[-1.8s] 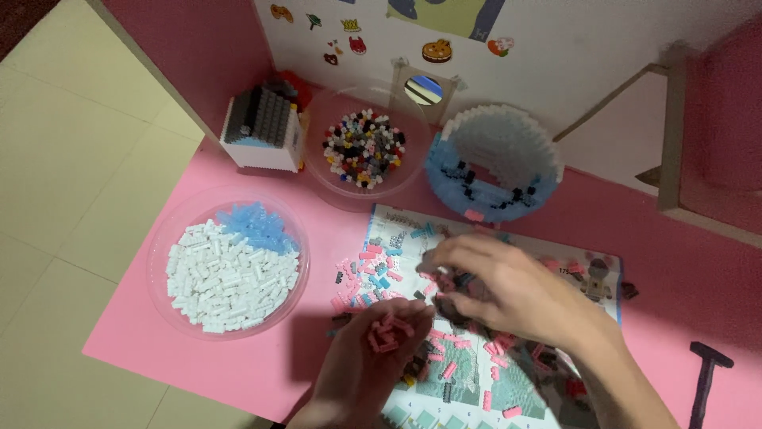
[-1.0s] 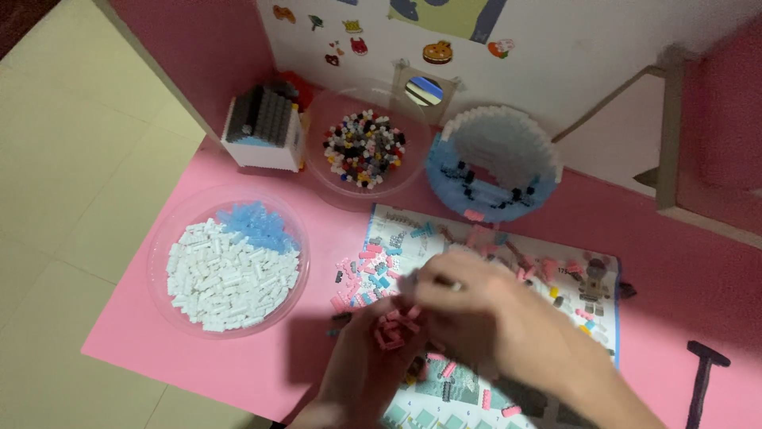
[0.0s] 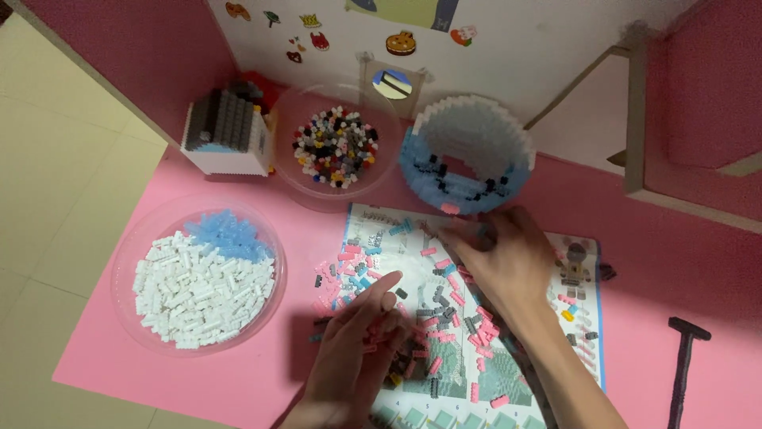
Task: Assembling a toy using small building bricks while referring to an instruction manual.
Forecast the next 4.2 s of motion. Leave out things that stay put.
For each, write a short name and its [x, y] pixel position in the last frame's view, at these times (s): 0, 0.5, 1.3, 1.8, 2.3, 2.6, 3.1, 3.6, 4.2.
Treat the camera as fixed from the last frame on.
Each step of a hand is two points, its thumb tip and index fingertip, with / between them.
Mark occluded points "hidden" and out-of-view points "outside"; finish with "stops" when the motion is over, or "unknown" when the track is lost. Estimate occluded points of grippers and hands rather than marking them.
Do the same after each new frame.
handful of pink bricks: [379, 335] [374, 339] [383, 344] [353, 357] [333, 356] [342, 353] [391, 343] [383, 353] [402, 345]
left hand: [377, 296]/[396, 276] [369, 290]/[373, 311] [377, 308]/[390, 307] [352, 318]/[364, 326] [330, 319]/[345, 328] [339, 320]/[352, 317] [391, 309]/[406, 308] [383, 317]/[394, 315] [402, 308]/[418, 315]
right hand: [445, 232]/[482, 228] [462, 245]/[467, 235] [420, 303]/[421, 291] [366, 273]/[341, 247] [338, 272]/[320, 253] [367, 272]/[347, 247] [453, 344]/[443, 310] [529, 284]/[528, 248] [520, 270]/[513, 246]

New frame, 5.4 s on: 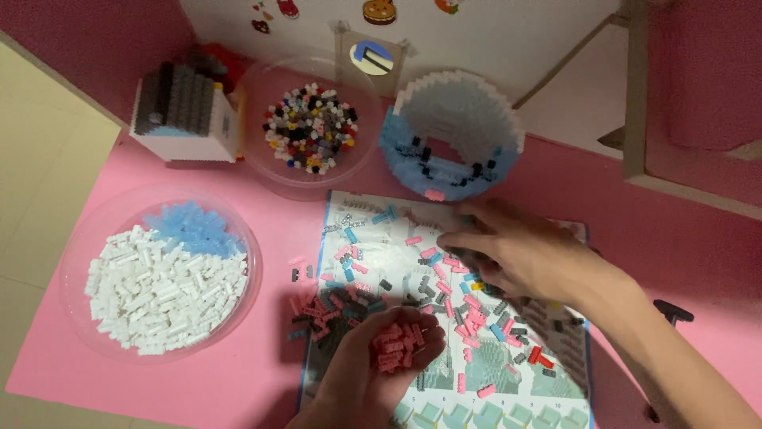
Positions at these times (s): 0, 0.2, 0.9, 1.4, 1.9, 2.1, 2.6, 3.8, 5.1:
handful of pink bricks: [398, 346] [393, 344] [395, 345] [399, 347] [413, 340] [422, 340] [420, 344] [417, 347] [364, 308]
left hand: [393, 312]/[418, 313] [389, 311]/[411, 314] [395, 311]/[416, 316] [397, 311]/[417, 313] [411, 305]/[429, 311] [423, 307]/[437, 312] [421, 311]/[435, 320] [424, 315]/[431, 320] [354, 272]/[369, 273]
right hand: [490, 274]/[446, 238] [486, 261]/[453, 245] [473, 260]/[466, 234] [468, 264]/[452, 240] [495, 275]/[487, 240] [497, 274]/[495, 243] [494, 269]/[499, 234] [467, 266]/[451, 242] [457, 400]/[474, 318]

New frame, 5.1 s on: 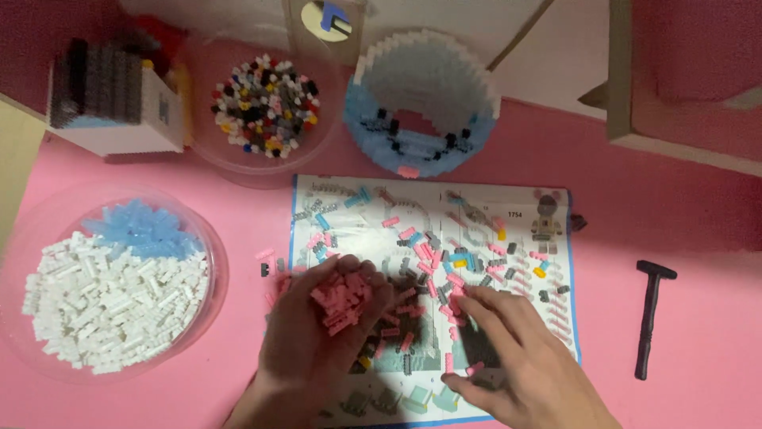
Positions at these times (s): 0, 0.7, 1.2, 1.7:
handful of pink bricks: [343, 299] [341, 307] [321, 310] [314, 309]
left hand: [331, 262]/[347, 262] [331, 269]/[342, 273] [306, 273]/[319, 274] [310, 279]/[316, 273]
right hand: [446, 384]/[460, 300] [442, 378]/[449, 335] [415, 361]/[402, 298] [406, 358]/[391, 318]

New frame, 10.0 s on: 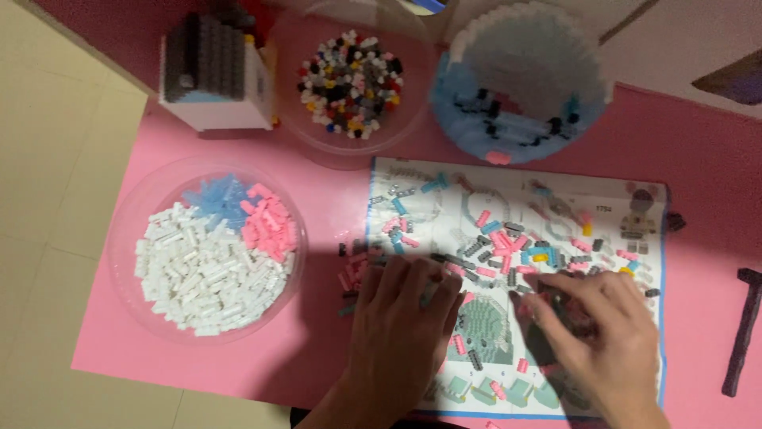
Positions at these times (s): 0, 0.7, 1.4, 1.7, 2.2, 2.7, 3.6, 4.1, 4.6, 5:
left hand: [456, 295]/[455, 279] [467, 287]/[464, 252] [186, 206]/[87, 131] [236, 213]/[162, 135] [221, 207]/[172, 138] [223, 206]/[168, 132] [489, 271]/[482, 264] [479, 267]/[485, 247] [478, 245]/[475, 230] [458, 219]/[468, 229]
right hand: [529, 304]/[545, 278] [491, 274]/[498, 263] [549, 239]/[532, 242] [556, 229]/[537, 246] [576, 231]/[561, 249] [599, 233]/[579, 250] [533, 249]/[544, 231] [525, 250]/[527, 241] [502, 245]/[510, 219] [503, 232]/[510, 219]

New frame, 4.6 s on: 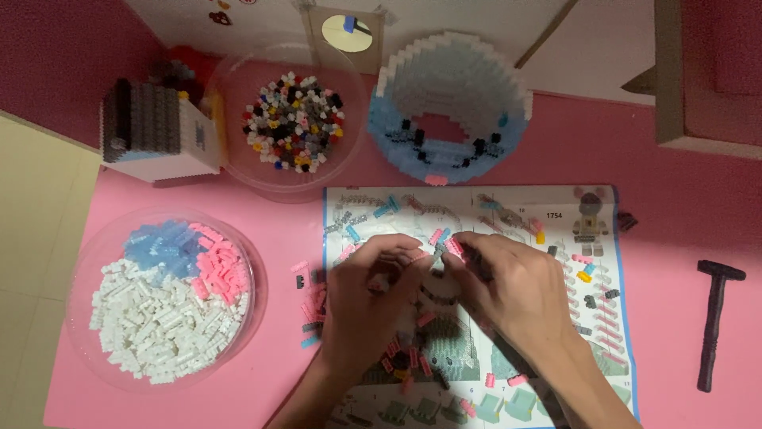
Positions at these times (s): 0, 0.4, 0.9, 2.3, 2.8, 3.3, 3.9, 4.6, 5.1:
left hand: [425, 268]/[423, 253] [401, 246]/[414, 253] [415, 256]/[419, 236] [434, 243]/[432, 237] [426, 242]/[417, 240] [407, 237]/[402, 258] [488, 286]/[476, 271] [470, 286]/[476, 295] [473, 247]/[507, 277]
right hand: [455, 263]/[461, 237] [457, 250]/[464, 236] [462, 258]/[465, 245] [470, 268]/[475, 272] [670, 258]/[649, 275] [597, 254]/[601, 247] [558, 225]/[564, 218] [654, 222]/[643, 240] [547, 248]/[554, 240]

